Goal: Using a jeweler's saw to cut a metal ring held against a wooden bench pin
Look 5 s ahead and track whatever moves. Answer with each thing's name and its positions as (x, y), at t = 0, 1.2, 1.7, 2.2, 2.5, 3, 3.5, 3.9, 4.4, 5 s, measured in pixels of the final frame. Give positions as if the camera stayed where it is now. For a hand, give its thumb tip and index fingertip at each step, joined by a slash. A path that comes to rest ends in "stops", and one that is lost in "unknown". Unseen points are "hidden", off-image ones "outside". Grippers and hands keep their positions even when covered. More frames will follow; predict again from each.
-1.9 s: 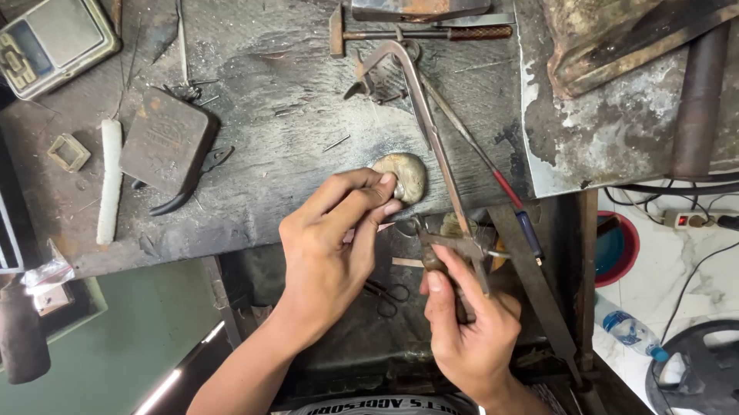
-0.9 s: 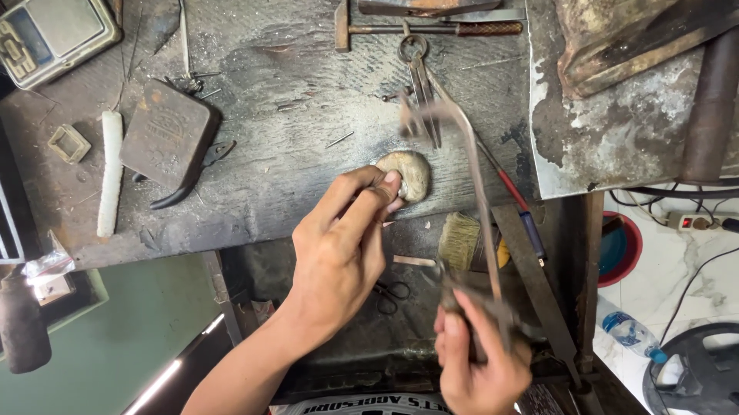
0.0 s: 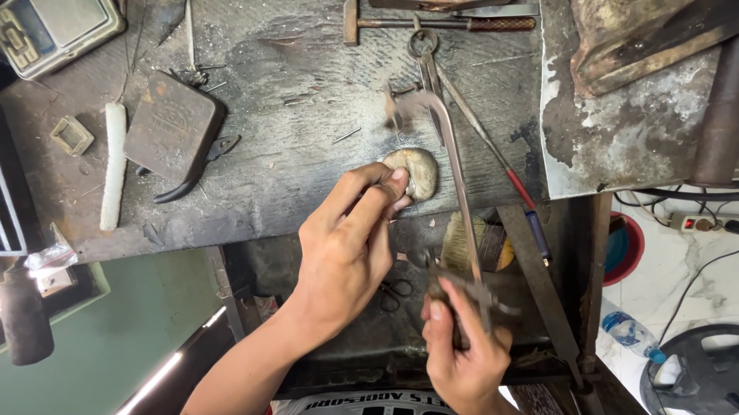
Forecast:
jeweler's saw: (465, 219) (466, 251) (461, 197) (487, 253) (575, 240) (591, 215) (585, 206) (535, 220) (452, 180) (451, 170)
silver metal ring: hidden hidden hidden (408, 192) (402, 189) (392, 194) (385, 196) (405, 190) stops
left hand: (394, 194)/(404, 180) (394, 196)/(404, 182) (397, 198)/(406, 181) (394, 197)/(404, 182) (393, 197)/(396, 176) (386, 204)/(370, 162) (384, 210)/(390, 180) (412, 199)/(395, 198) (401, 193)/(406, 177) (396, 191)/(406, 179)
right hand: (435, 310)/(440, 287) (441, 320)/(444, 302) (440, 296)/(443, 272) (448, 321)/(450, 306) (482, 304)/(501, 280) (489, 287)/(501, 268) (485, 286)/(502, 267) (467, 317)/(493, 271) (444, 278)/(442, 252) (436, 270)/(435, 248)

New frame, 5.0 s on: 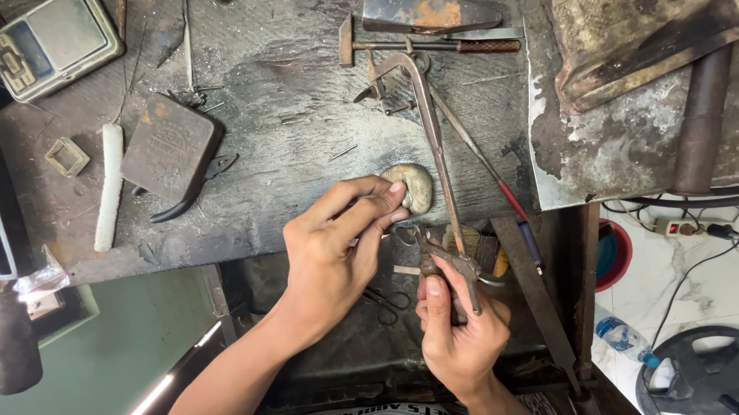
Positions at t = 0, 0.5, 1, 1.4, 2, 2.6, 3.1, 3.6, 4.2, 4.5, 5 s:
jeweler's saw: (446, 184) (443, 188) (457, 260) (457, 189) (445, 192) (467, 201) (451, 179) (470, 266) (451, 182) (451, 181) (469, 263)
right hand: (434, 282)/(432, 261) (429, 282)/(430, 263) (437, 321)/(436, 298) (443, 285)/(443, 264) (441, 294)/(440, 268) (456, 303)/(452, 279) (445, 290)/(445, 259) (447, 335)/(445, 321) (447, 292)/(445, 264) (448, 293)/(446, 262) (446, 335)/(445, 320)

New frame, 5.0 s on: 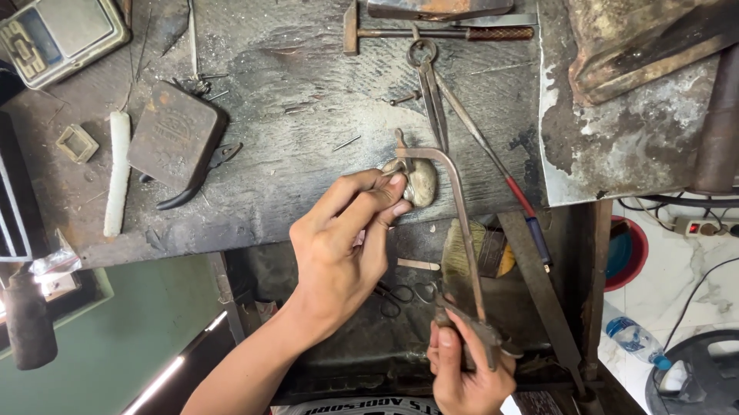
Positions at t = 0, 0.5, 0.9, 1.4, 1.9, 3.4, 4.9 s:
jeweler's saw: (471, 259) (456, 178) (448, 180) (520, 243) (699, 169) (675, 171) (478, 182)
silver metal ring: (406, 195) (406, 196) (406, 196) (405, 196) (426, 251) (417, 256) (407, 188)
left hand: (400, 198)/(400, 198) (398, 202)/(404, 193) (394, 199)/(403, 192) (397, 201)/(397, 202) (414, 263)/(402, 225) (402, 271)/(389, 227) (396, 193)/(405, 184)
right hand: (445, 331)/(445, 315) (444, 287)/(444, 259) (444, 291)/(445, 259) (453, 321)/(474, 280) (445, 261)/(497, 208) (430, 269)/(477, 211) (450, 287)/(454, 261)

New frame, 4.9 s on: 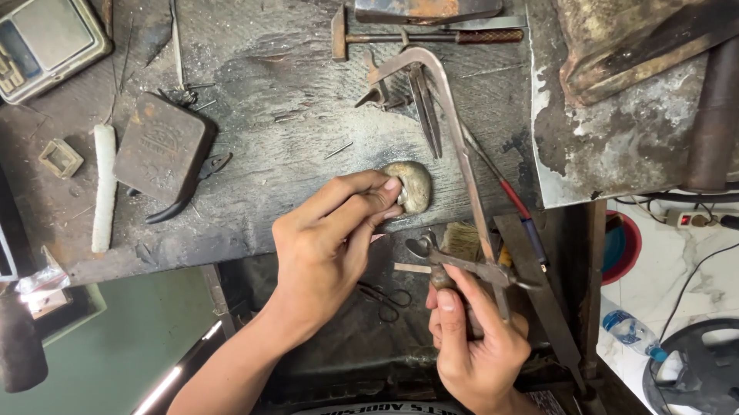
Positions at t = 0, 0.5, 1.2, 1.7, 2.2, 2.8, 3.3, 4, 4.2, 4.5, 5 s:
jeweler's saw: (471, 187) (451, 180) (488, 241) (448, 173) (450, 194) (464, 184) (445, 174) (483, 214) (463, 184) (453, 170) (443, 177)
right hand: (446, 294)/(449, 267) (443, 297)/(445, 260) (447, 330)/(447, 309) (439, 289)/(439, 257) (439, 308)/(442, 277) (445, 297)/(446, 269) (438, 288)/(441, 254) (446, 316)/(450, 290) (443, 296)/(447, 266) (440, 289)/(442, 255) (441, 292)/(441, 258)

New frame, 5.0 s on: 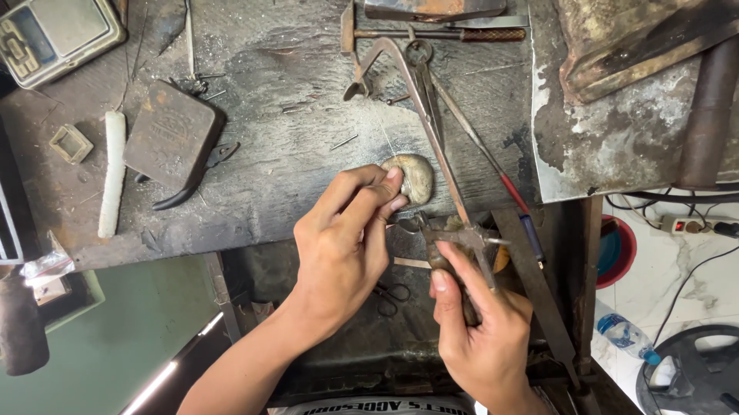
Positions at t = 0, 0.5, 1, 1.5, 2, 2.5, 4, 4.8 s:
jeweler's saw: (446, 168) (494, 242) (463, 166) (468, 183) (481, 204) (464, 165) (461, 169) (491, 235)
right hand: (441, 279)/(442, 247) (449, 327)/(449, 307) (443, 280)/(443, 246) (441, 298)/(443, 262) (441, 298)/(445, 274) (441, 279)/(444, 245) (448, 284)/(447, 249) (454, 329)/(458, 307)

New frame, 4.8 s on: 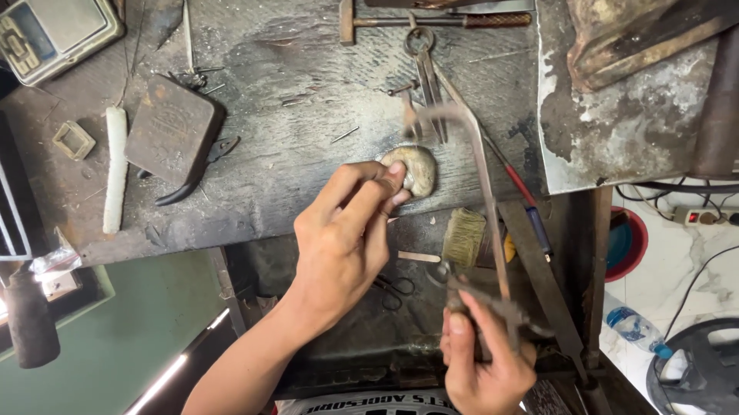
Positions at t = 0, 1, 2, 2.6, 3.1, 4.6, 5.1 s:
jeweler's saw: (494, 228) (464, 234) (452, 188) (464, 178) (459, 209) (577, 130) (569, 130)
silver metal ring: (406, 182) (405, 183) (405, 184) (405, 184) (404, 182) (372, 222) (382, 226)
left hand: (393, 188)/(401, 178) (389, 187)/(400, 177) (395, 186)/(398, 188) (397, 188)/(396, 195) (394, 186)/(397, 188) (361, 241)/(343, 183) (377, 243)/(354, 188)
right hand: (456, 324)/(460, 301) (432, 309)/(440, 291) (433, 289)/(438, 266) (434, 283)/(440, 257) (424, 298)/(431, 275) (393, 228)/(429, 174) (401, 229)/(433, 182)

